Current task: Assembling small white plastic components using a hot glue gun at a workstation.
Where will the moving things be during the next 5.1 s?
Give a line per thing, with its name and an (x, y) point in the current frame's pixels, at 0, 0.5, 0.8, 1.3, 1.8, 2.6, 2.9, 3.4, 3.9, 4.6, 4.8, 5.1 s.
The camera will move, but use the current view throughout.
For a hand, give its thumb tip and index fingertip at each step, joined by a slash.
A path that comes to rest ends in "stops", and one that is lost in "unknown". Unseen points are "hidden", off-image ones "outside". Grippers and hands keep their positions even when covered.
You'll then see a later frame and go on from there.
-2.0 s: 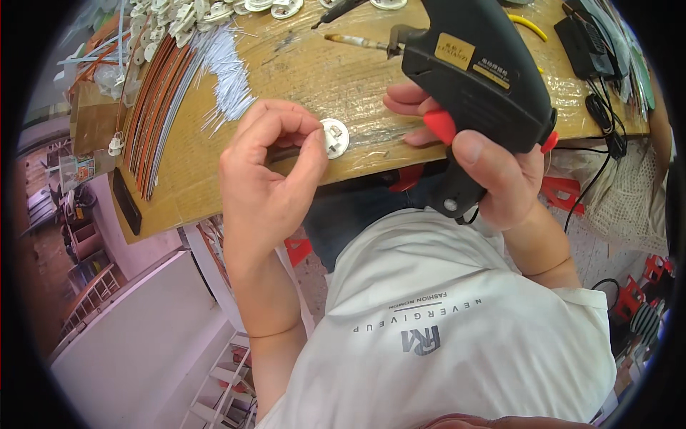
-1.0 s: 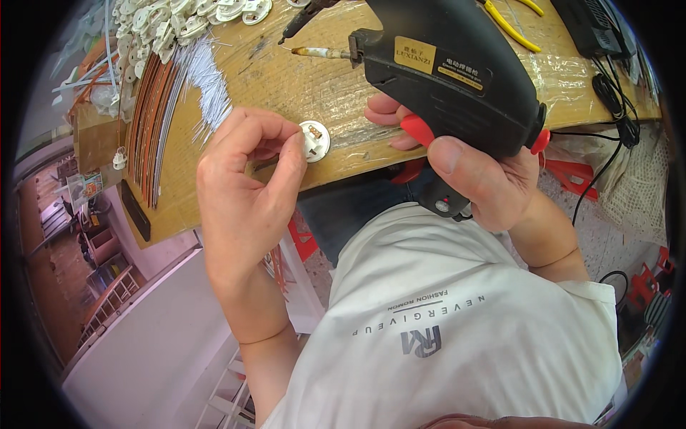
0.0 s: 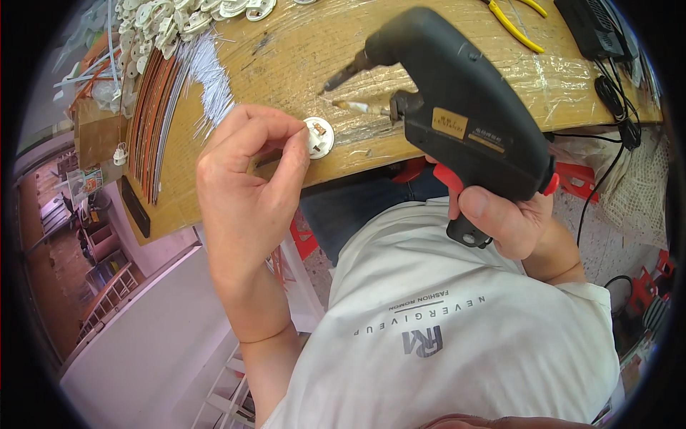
black soldering gun with red trigger: (466, 113) (444, 124) (442, 123) (442, 124) (462, 116) (481, 105) (507, 83) (485, 18) (472, 22) (471, 25) (474, 19) (430, 50)
thin silver-grey strip with wire lead: hidden hidden hidden hidden hidden hidden hidden hidden hidden hidden (259, 146) (334, 184)
right hand: (461, 197)/(448, 161) (452, 196)/(436, 174) (451, 195)/(429, 159) (450, 196)/(435, 175) (460, 194)/(442, 162) (471, 195)/(447, 145) (492, 176)/(460, 125) (487, 90)/(456, 56) (469, 96)/(444, 59) (467, 94)/(438, 60) (430, 113)/(411, 55) (383, 162)/(371, 90)

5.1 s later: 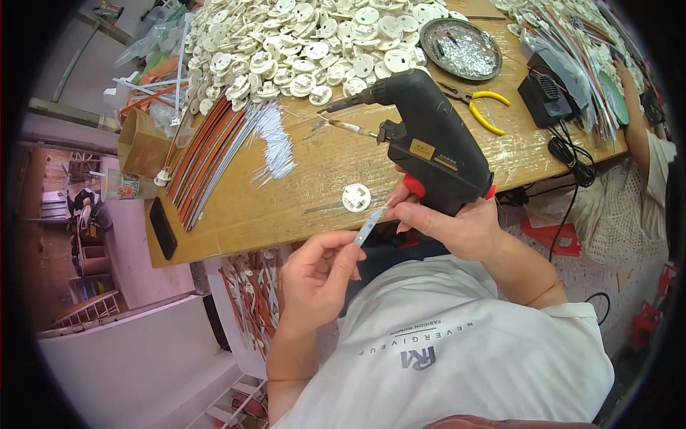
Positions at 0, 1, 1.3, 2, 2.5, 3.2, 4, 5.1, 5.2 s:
black soldering gun with red trigger: (432, 143) (421, 172) (463, 181) (461, 220) (458, 225) (477, 213) (408, 176) (444, 141) (450, 142)
thin silver-grey strip with wire lead: (368, 226) (377, 239) (356, 224) (350, 232) (349, 232) (349, 231) (349, 232) (349, 226) (350, 224)
left hand: (352, 249)/(355, 235) (376, 243)/(373, 237) (355, 225)/(351, 223) (360, 222)/(354, 221) (359, 220)/(356, 219) (359, 220)/(356, 219) (360, 223)/(356, 221) (358, 214)/(354, 211) (358, 215)/(354, 212)
right hand: (403, 209)/(397, 166) (402, 227)/(393, 201) (457, 229)/(444, 195) (468, 249)/(453, 231) (466, 253)/(456, 230) (473, 247)/(464, 229) (386, 229)/(385, 209) (430, 192)/(416, 167) (436, 196)/(417, 181)

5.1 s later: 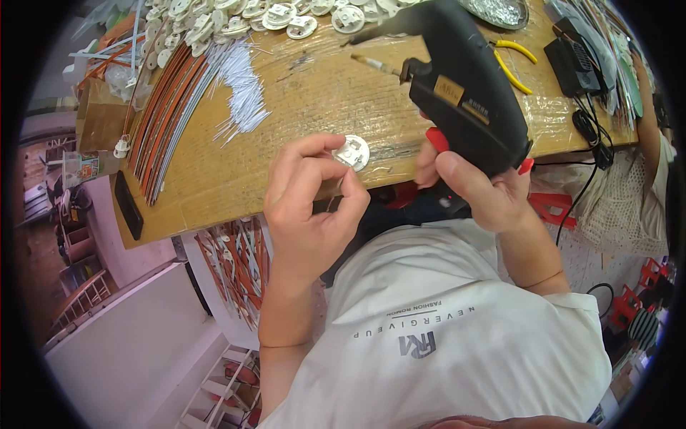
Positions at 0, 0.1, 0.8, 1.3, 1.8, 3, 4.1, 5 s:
black soldering gun with red trigger: (466, 91) (474, 94) (459, 80) (484, 89) (487, 97) (455, 148) (467, 135) (536, 83)
round white plastic socket disc: (352, 153) (351, 153) (348, 159) (349, 158) (349, 157) (347, 159) (349, 159) (191, 214)
thin silver-grey strip with wire lead: (337, 190) (338, 188) (333, 181) (330, 174) (332, 173) hidden hidden hidden
left hand: (348, 175)/(343, 171) (349, 176)/(343, 173) (337, 166)/(335, 167) (335, 163)/(337, 158) (337, 160)/(337, 158) (338, 165)/(338, 161) (338, 162)/(341, 158) (185, 234)/(181, 228)
right hand: (445, 154)/(427, 120) (453, 160)/(428, 138) (435, 134)/(416, 119) (462, 140)/(449, 123) (473, 144)/(447, 127) (465, 206)/(441, 172) (472, 199)/(458, 175) (539, 121)/(490, 106)

